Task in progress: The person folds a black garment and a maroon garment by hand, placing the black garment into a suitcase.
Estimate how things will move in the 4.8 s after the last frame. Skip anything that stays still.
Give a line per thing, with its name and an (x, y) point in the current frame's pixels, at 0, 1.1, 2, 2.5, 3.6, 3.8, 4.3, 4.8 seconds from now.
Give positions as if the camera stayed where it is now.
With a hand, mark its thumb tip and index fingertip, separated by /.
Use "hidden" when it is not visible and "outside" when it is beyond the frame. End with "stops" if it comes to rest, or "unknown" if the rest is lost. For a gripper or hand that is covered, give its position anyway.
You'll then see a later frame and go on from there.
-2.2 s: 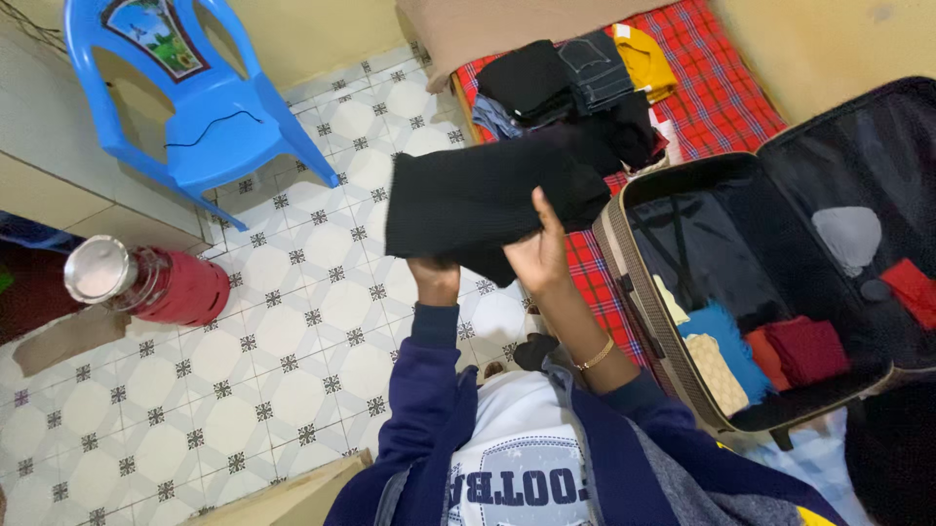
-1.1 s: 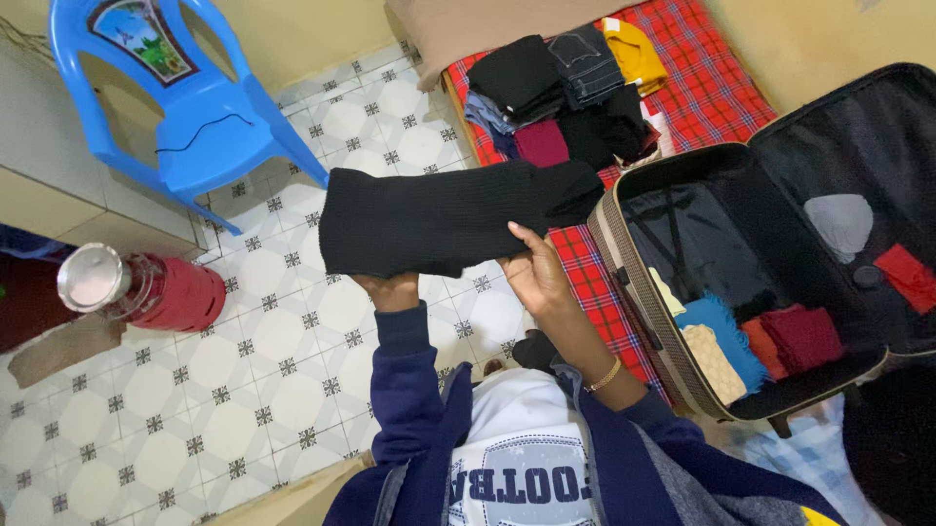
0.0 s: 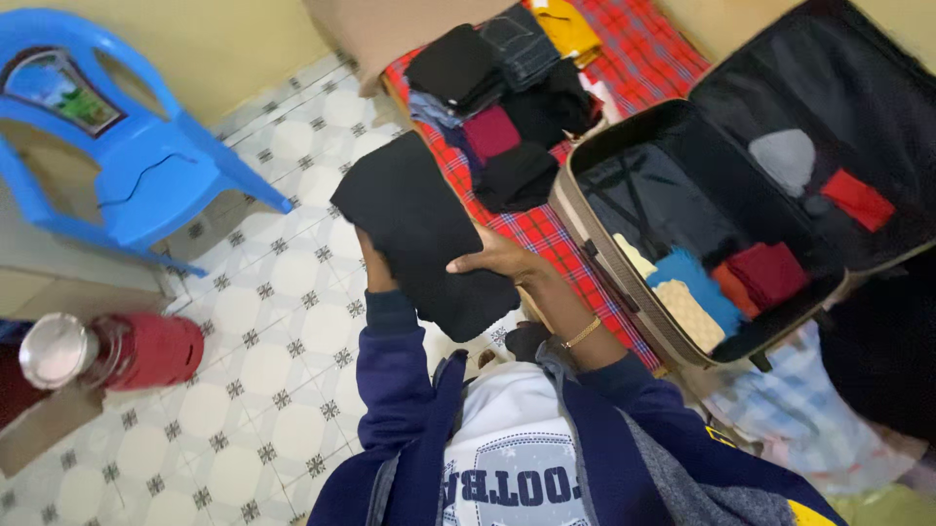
black ribbed garment: (424, 234) (630, 209) (641, 196) (658, 164) (654, 121) (665, 141) (619, 154) (626, 145)
left hand: (379, 207)/(371, 186) (631, 175)/(624, 170) (622, 167)/(611, 156) (631, 194)/(637, 100) (622, 134)/(587, 81) (630, 208)/(621, 157) (592, 158)/(614, 146) (614, 165)/(628, 158)
right hand: (454, 270)/(441, 213) (616, 238)/(639, 215) (652, 203)/(657, 179) (670, 175)/(685, 136) (645, 172)/(708, 139) (629, 178)/(666, 149) (638, 206)/(715, 160) (665, 222)/(740, 171)

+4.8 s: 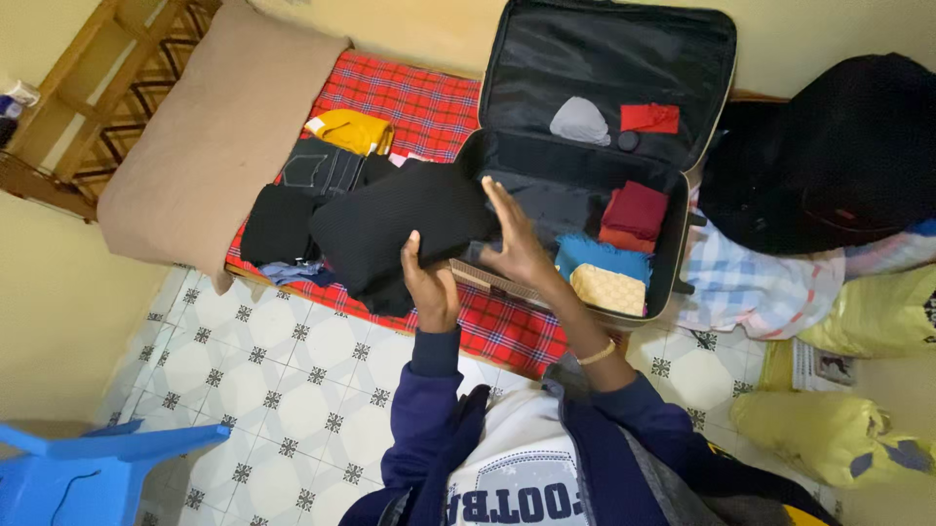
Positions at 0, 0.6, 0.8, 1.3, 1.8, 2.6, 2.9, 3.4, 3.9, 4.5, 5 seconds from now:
black ribbed garment: (402, 222) (412, 221) (410, 225) (445, 212) (453, 219) (431, 222) (453, 227) (484, 225) (547, 237) (576, 242) (635, 178)
left hand: (410, 240)/(419, 222) (440, 235)/(427, 220) (444, 233)/(432, 221) (447, 239)/(459, 218) (436, 260)/(463, 231) (423, 256)/(433, 236) (421, 249)/(441, 230) (447, 216)/(479, 215) (555, 254)/(529, 223) (561, 234)/(546, 204) (564, 212)/(554, 218)
right hand: (482, 246)/(488, 178) (495, 238)/(490, 170) (478, 244)/(478, 181) (493, 198)/(526, 156) (514, 221)/(479, 208) (449, 221)/(473, 183) (508, 204)/(512, 211) (507, 232)/(526, 209) (578, 231)/(586, 233) (599, 224)/(614, 241) (655, 160)/(670, 164)

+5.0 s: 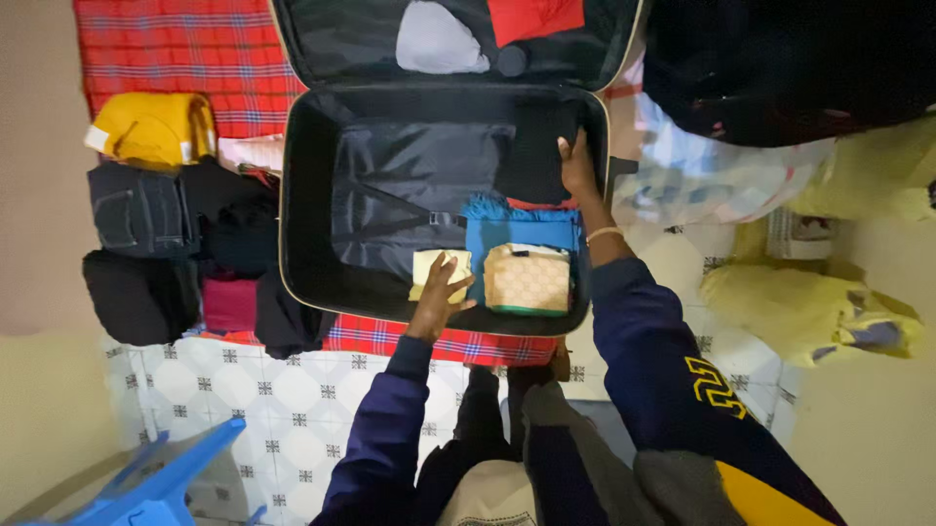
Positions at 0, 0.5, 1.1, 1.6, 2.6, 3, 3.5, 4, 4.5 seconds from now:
black ribbed garment: (538, 153) (526, 166) (550, 172) (539, 213) stops
thin black garment: (238, 245) (238, 245) (238, 245) (238, 245) (238, 245) (238, 245) (238, 245) (238, 245) (257, 287)
left hand: (449, 265)/(444, 252) (497, 240)/(494, 227) (456, 247)/(453, 238) (371, 318)/(376, 299) outside/(218, 493) (203, 510)/(213, 477) (196, 446)/(210, 419) (215, 396)/(228, 372) (235, 400)/(248, 376)
right hand: (558, 129)/(583, 115) (471, 182)/(488, 142) (511, 158)/(524, 128) (642, 219)/(612, 195) (281, 350)/(260, 350) (271, 323)/(257, 327) (280, 290)/(271, 299) (279, 258)/(291, 259) (267, 270)/(288, 270)

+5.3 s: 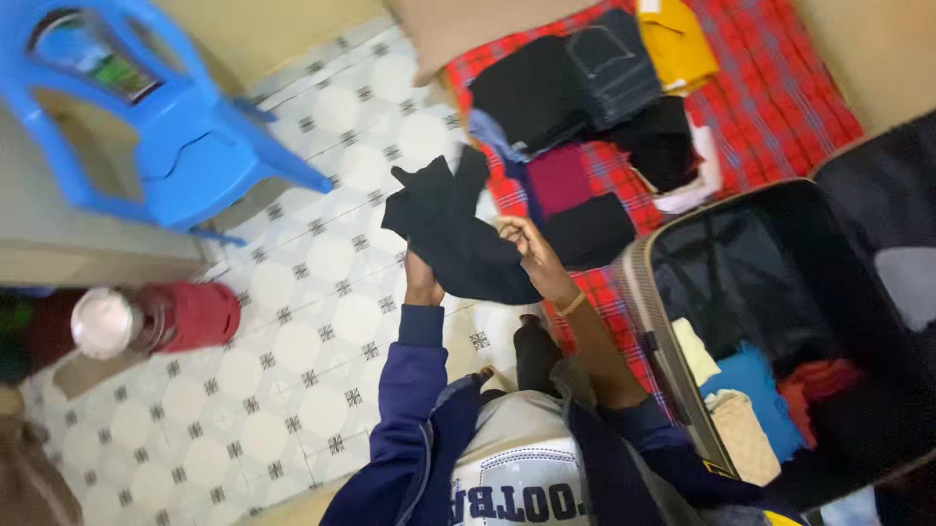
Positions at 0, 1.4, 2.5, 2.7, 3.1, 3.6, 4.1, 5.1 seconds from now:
thin black garment: (456, 234) (321, 380) (345, 379) (372, 365) (403, 341) (421, 354) (393, 339) (442, 316)
left hand: (418, 229)/(434, 215) (297, 393)/(288, 350) (210, 467)/(206, 403) (257, 399)/(264, 361) (396, 342)/(390, 316) (356, 332)/(371, 313) (303, 362)/(338, 335) (423, 325)/(410, 327)
right hand: (516, 242)/(499, 230) (334, 392)/(337, 347) (414, 280)/(384, 281) (376, 286)/(347, 296) (344, 305)/(330, 321) (417, 293)/(416, 275) (420, 279)/(420, 283) (435, 278)/(408, 290)

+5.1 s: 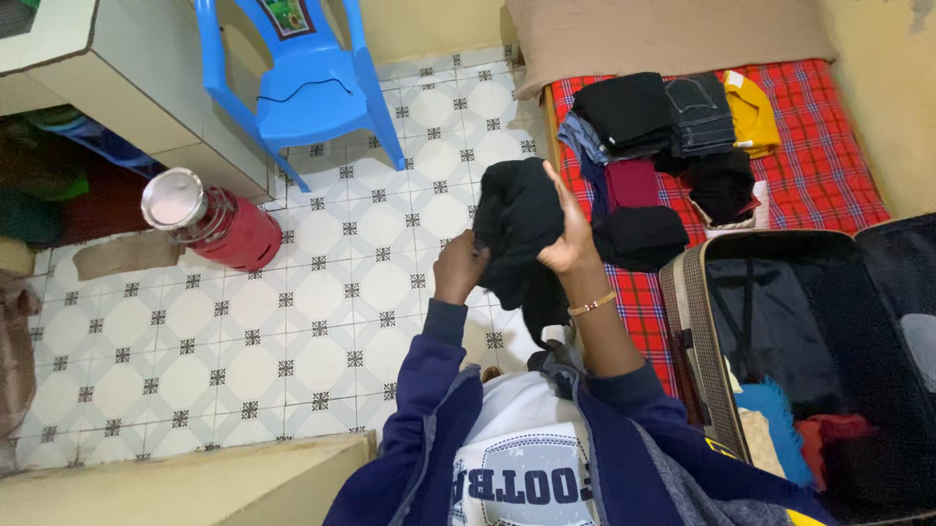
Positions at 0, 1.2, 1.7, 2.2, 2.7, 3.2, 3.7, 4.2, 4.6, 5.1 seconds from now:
thin black garment: (519, 234) (474, 277) (488, 254) (471, 256) (474, 265) (507, 244) (503, 265) (465, 270) (455, 247) (495, 269)
left hand: (490, 246)/(475, 246) (424, 234)/(407, 221) (468, 239)/(482, 235) (408, 228)/(453, 206) (446, 243)/(451, 233) (439, 245)/(435, 266) (460, 227)/(466, 222) (424, 229)/(439, 226) (416, 230)/(430, 222) (447, 230)/(440, 242)
right hand: (553, 170)/(527, 171) (499, 204)/(488, 209) (483, 212)/(481, 214) (493, 219)/(498, 190) (524, 209)/(513, 215) (551, 186)/(533, 196) (532, 197)/(510, 212) (498, 215)/(493, 221) (486, 219)/(475, 225) (502, 194)/(489, 215)

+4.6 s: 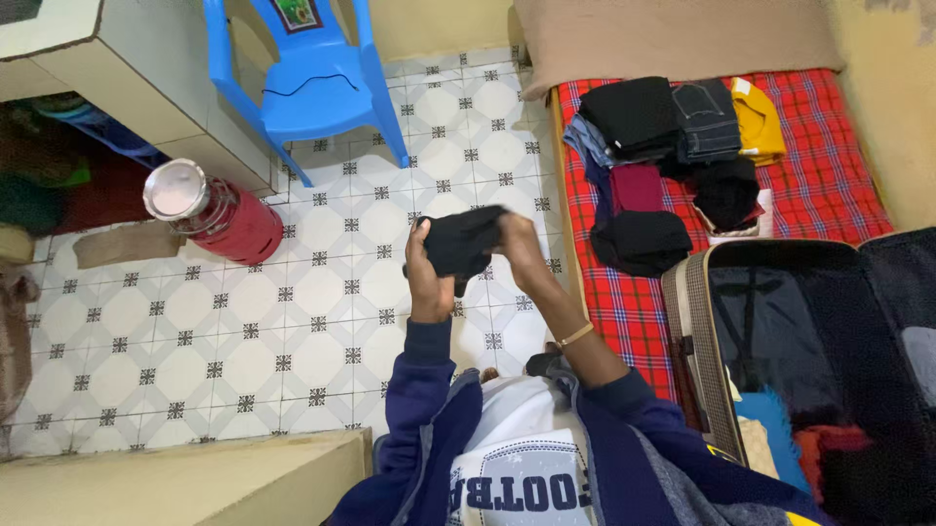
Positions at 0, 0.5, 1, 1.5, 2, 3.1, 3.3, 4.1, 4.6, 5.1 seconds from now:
thin black garment: (461, 244) (499, 268) (472, 274) (463, 250) (471, 252) (471, 281) (466, 263) (493, 272) (479, 286) (459, 263)
left hand: (422, 225)/(437, 218) (453, 227)/(445, 239) (440, 227)/(445, 226) (428, 229)/(440, 222) (415, 222)/(430, 217) (458, 224)/(454, 241) (433, 222)/(445, 235) (477, 247)/(452, 256) (454, 224)/(450, 242) (421, 225)/(437, 235)
right hand: (493, 218)/(482, 224) (510, 193)/(497, 214) (481, 224)/(483, 215) (492, 243)/(484, 216) (498, 213)/(477, 221) (472, 235)/(467, 210) (492, 243)/(480, 219) (496, 207)/(486, 221) (474, 224)/(468, 207) (483, 241)/(478, 222)

